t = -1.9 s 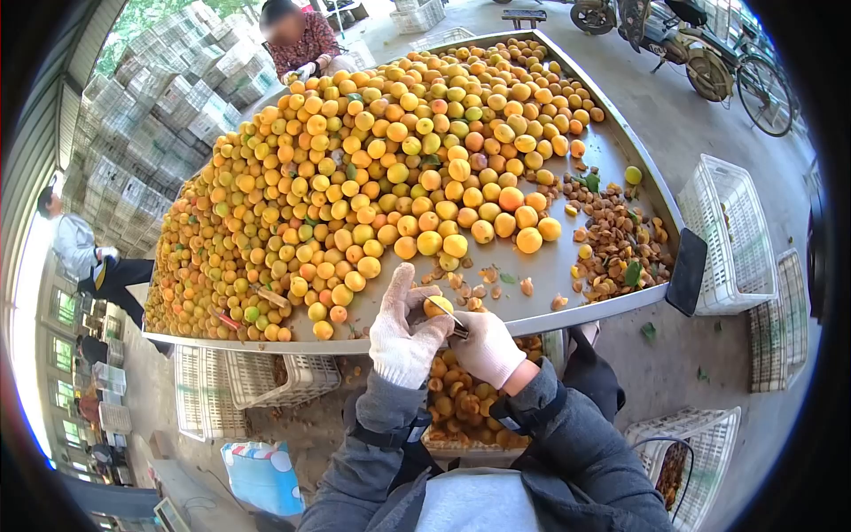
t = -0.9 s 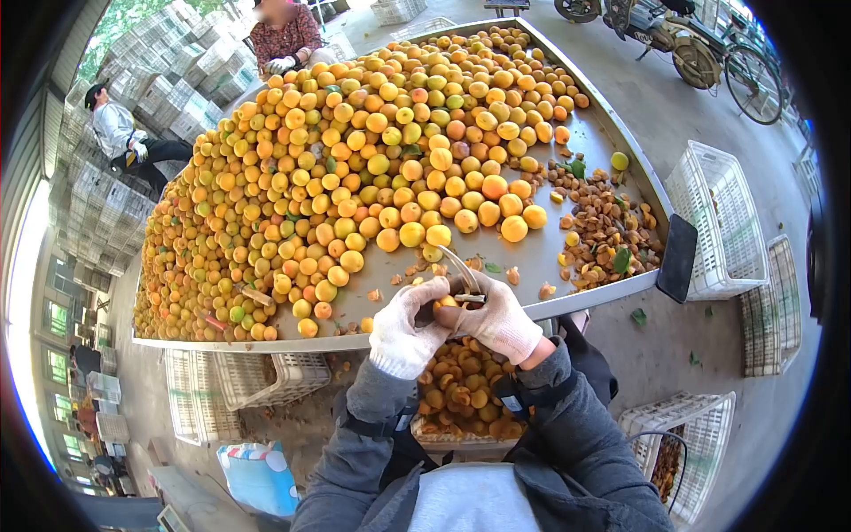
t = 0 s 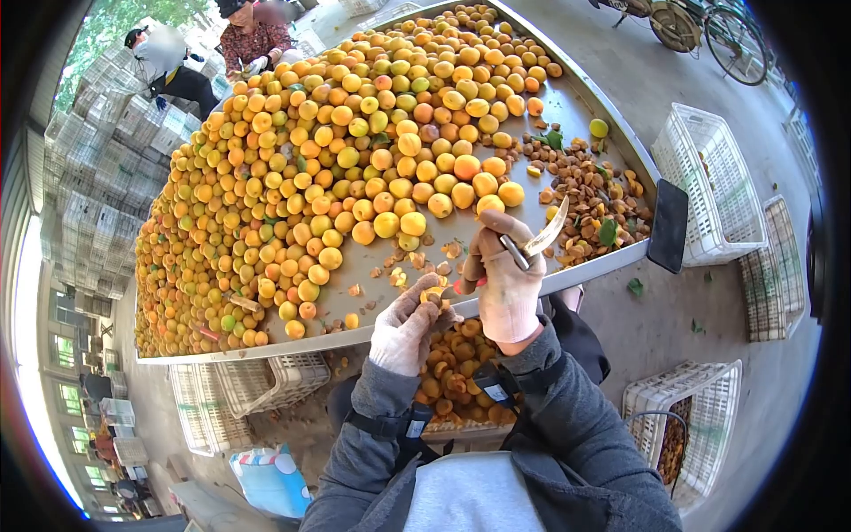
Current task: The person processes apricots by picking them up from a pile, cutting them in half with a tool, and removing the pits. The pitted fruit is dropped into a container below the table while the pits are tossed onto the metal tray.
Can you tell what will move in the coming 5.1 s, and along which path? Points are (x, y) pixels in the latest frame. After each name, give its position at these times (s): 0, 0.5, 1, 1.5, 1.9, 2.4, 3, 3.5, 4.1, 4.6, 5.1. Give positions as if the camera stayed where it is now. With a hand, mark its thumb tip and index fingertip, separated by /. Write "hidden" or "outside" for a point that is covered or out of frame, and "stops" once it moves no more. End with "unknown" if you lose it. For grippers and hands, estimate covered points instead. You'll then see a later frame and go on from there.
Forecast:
curved knife with red handle: (516, 251) (484, 239) (424, 254) (420, 273) (455, 234) (447, 257) (425, 300) (428, 305) (429, 304) (458, 267) (460, 288)
yellow apricot: (432, 297) (421, 258) (404, 256) (387, 281) hidden hidden hidden hidden hidden hidden hidden
small orange apricot: (307, 310) (307, 310) (307, 310) (307, 310) (309, 309) (312, 308) (379, 283) (398, 288) (403, 282) (419, 292) (394, 269)
left hand: (429, 305)/(432, 280) (414, 262)/(422, 243) (397, 257)/(395, 241) (376, 281)/(377, 265) (313, 303)/(308, 293) (316, 311)/(305, 303) (370, 293)/(372, 259) (406, 301)/(394, 264) (405, 290)/(399, 255) (428, 308)/(431, 263) (367, 271)/(391, 245)
right hand: (484, 235)/(481, 216) (502, 198)/(500, 186) (411, 270)/(417, 261) (407, 291)/(406, 291) (433, 242)/(429, 240) (426, 267)/(420, 255) (413, 316)/(405, 309) (422, 312)/(422, 309) (423, 333)/(411, 326) (425, 292)/(428, 266) (436, 293)/(435, 280)

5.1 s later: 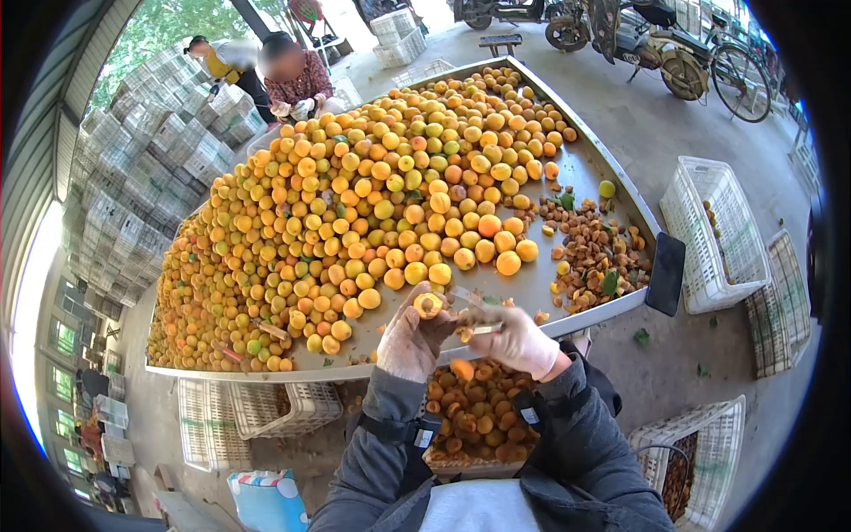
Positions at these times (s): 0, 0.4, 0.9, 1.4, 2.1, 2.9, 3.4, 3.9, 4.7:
curved knife with red handle: (481, 323) (550, 278) (527, 271) (536, 253) (500, 280) (474, 300) (456, 328) (466, 332) (458, 340)
small orange apricot: (428, 306) (464, 328) (472, 310) (448, 285) (471, 389) hidden hidden hidden hidden
greenish-yellow apricot: (340, 330) (340, 330) (340, 330) (340, 330) (340, 330) (390, 312) (427, 314) stops
left hand: (405, 306)/(425, 287) (449, 323)/(464, 311) (459, 302)/(472, 294) (434, 284)/(444, 277) (445, 364)/(455, 347) (391, 327)/(391, 296) (423, 325)/(423, 294) (413, 326)/(425, 292) (433, 335)/(427, 296)
right hand: (462, 326)/(461, 316) (531, 262)/(528, 247) (524, 247)/(524, 237) (513, 243)/(514, 233) (474, 282)/(477, 287) (453, 307)/(458, 290) (441, 335)/(445, 320) (451, 341)/(448, 330) (456, 348)/(450, 343)

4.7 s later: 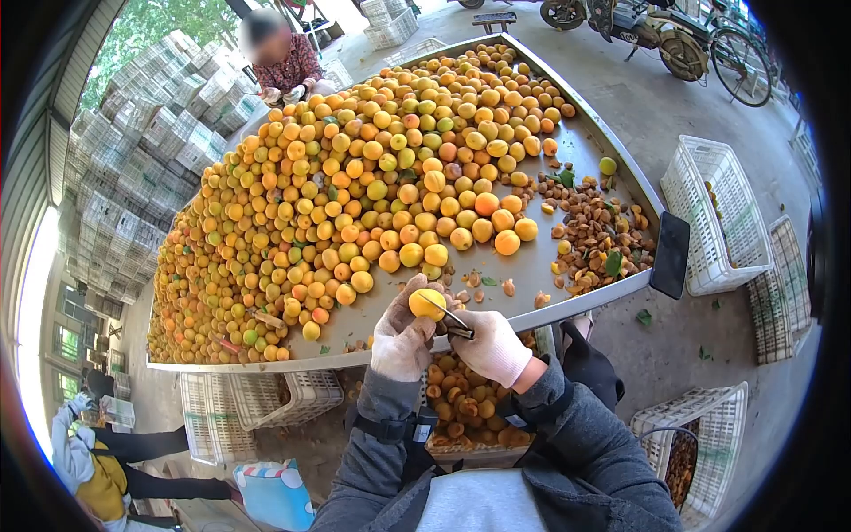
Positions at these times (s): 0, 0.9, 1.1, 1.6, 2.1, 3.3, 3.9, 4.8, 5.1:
curved knife with red handle: (456, 326) (467, 318) (461, 311) (485, 319) (480, 288) (514, 260) (451, 288) (460, 294) (527, 263)
greenish-yellow apricot: (427, 305) (450, 304) (446, 303) (415, 296) (441, 319) (453, 320) (431, 292) (432, 316) hidden
left hand: (428, 322)/(422, 280) (460, 324)/(444, 277) (467, 318)/(443, 280) (430, 309)/(412, 270) (432, 334)/(434, 296) (434, 301)/(455, 299) (418, 288)/(424, 273) (418, 314)/(427, 301) (407, 332)/(411, 319)
right hand: (454, 334)/(448, 329) (454, 329)/(455, 319) (455, 321)/(451, 311) (466, 331)/(456, 323) (456, 309)/(447, 304) (502, 240)/(502, 228) (444, 299)/(434, 280) (440, 301)/(442, 295) (518, 238)/(505, 230)

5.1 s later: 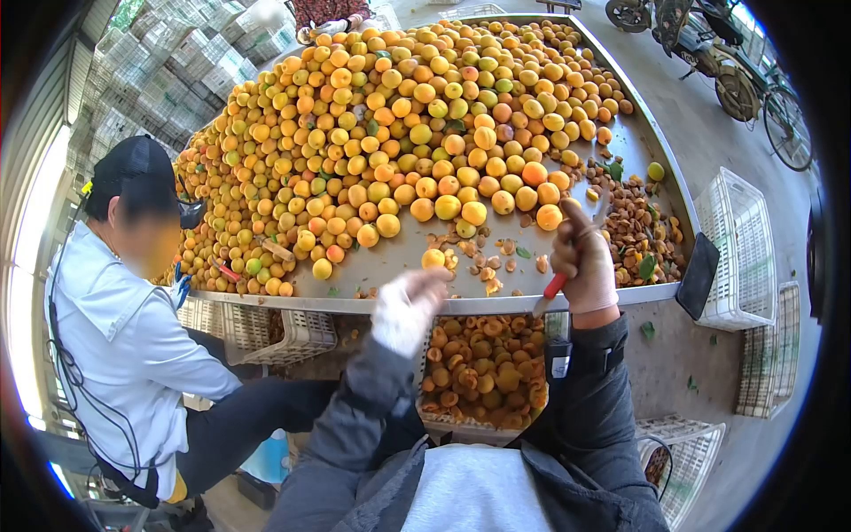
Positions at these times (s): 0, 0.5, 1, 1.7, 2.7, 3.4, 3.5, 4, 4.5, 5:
curved knife with red handle: (580, 242) (498, 263) (497, 270) (478, 301) (473, 311) (500, 268) (500, 270) (519, 257) (553, 251) (535, 285)
golden apricot: (433, 259) (451, 251) (460, 281) (451, 273) (470, 279) (464, 289) (464, 289) (483, 277) (451, 297) (478, 294)
left hand: (441, 288)/(445, 274) (455, 268)/(449, 241) (462, 290)/(462, 266) (455, 291)/(446, 249) (478, 296)/(473, 250) (473, 300)/(476, 262) (467, 294)/(473, 262) (427, 295)/(450, 287) (423, 284)/(455, 278) (465, 303)/(483, 292)
right hand: (578, 215)/(564, 204) (476, 275)/(477, 262) (484, 283)/(481, 265) (469, 311)/(464, 302) (462, 338)/(448, 331) (469, 283)/(470, 262) (470, 280)/(469, 264) (495, 258)/(482, 263) (523, 237)/(519, 218) (506, 257)/(511, 238)

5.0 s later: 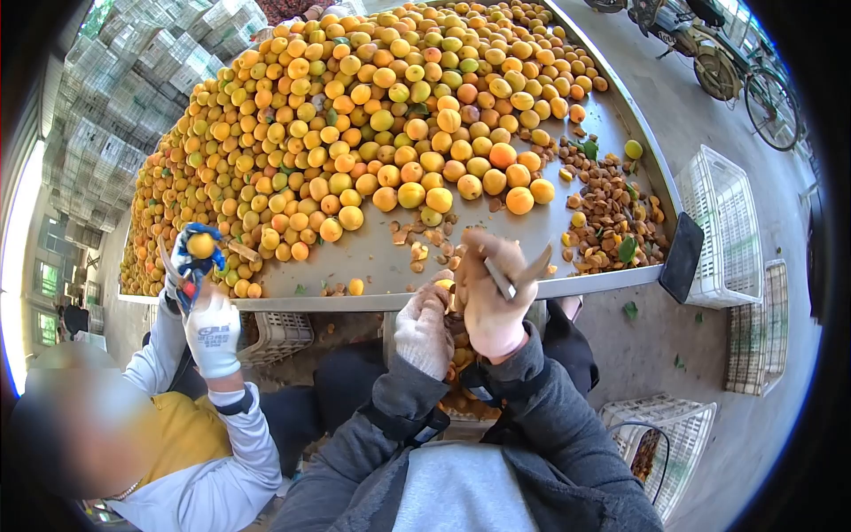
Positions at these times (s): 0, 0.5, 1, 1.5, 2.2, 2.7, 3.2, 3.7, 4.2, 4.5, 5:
curved knife with red handle: (501, 279) (531, 234) (525, 204) (467, 242) (522, 232) (453, 274) (449, 295) (443, 298) (438, 272) (439, 268) (469, 261)
golden apricot: (444, 287) (450, 283) (420, 249) (416, 281) hidden hidden hidden hidden hidden hidden hidden
yellow-orange apricot: (331, 230) (331, 230) (331, 230) (331, 230) (331, 209) (394, 257) (400, 274) (408, 274) (432, 280) (443, 281) (439, 283)
left hand: (430, 298)/(449, 285) (432, 270)/(451, 268) (396, 232)/(426, 229) (385, 261)/(422, 262) (362, 235)/(346, 215) (382, 269)/(391, 230) (388, 282)/(403, 243) (416, 287)/(410, 246) (458, 293)/(425, 244) (460, 298)/(449, 248) (452, 296)/(443, 248)
right hand: (467, 250)/(471, 229) (510, 215)/(510, 197) (504, 196)/(502, 181) (459, 238)/(470, 217) (497, 237)/(494, 219) (433, 284)/(431, 269) (435, 306)/(431, 291) (432, 308)/(422, 301) (421, 301)/(428, 292) (425, 323)/(414, 298) (440, 272)/(440, 260)

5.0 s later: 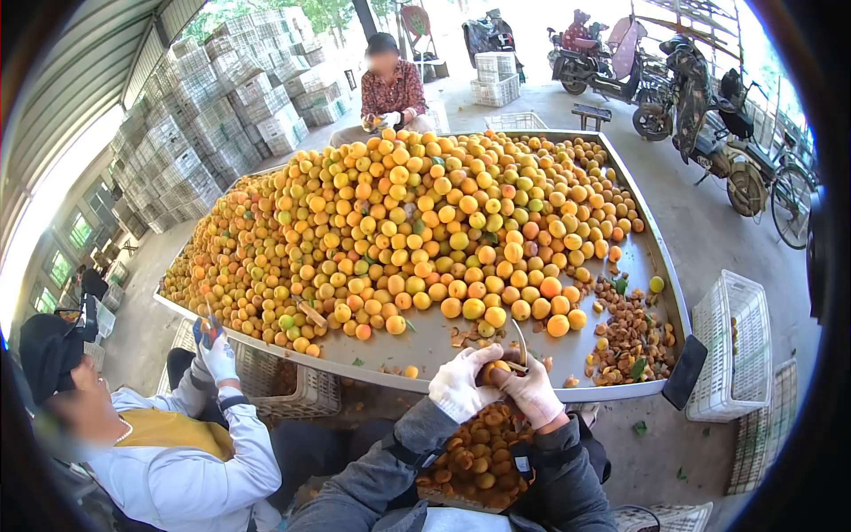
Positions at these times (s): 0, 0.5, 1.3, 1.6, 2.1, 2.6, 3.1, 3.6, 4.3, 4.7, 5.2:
curved knife with red handle: (517, 362) (547, 358) (568, 343) (539, 354) (484, 368) (568, 336) (580, 340) (525, 363) (503, 377) (492, 357) (544, 364)
yellow-orange apricot: (496, 372) (468, 367) (501, 390) (491, 381) (478, 365) (503, 422) hidden hidden hidden hidden hidden
large yellow apricot: (495, 317) (495, 317) (495, 317) (495, 317) (495, 317) (495, 317) (498, 320) (501, 361) (496, 361) (497, 363) (478, 355)
left hand: (500, 386)/(500, 351) (453, 347)/(481, 347) (495, 366)/(506, 374) (482, 355)/(504, 364) (468, 344)/(479, 342) (483, 375)/(490, 367) (495, 328)/(492, 304) (500, 365)/(497, 347) (487, 356)/(495, 343) (507, 375)/(501, 346) (488, 367)/(480, 332)
right hand: (496, 366)/(496, 359) (526, 360)/(521, 358) (555, 331)/(553, 319) (544, 332)/(545, 321) (481, 380)/(486, 361) (549, 335)/(553, 322) (563, 336)/(567, 324) (520, 370)/(520, 352) (498, 384)/(493, 380) (481, 392)/(478, 396) (516, 374)/(511, 369)

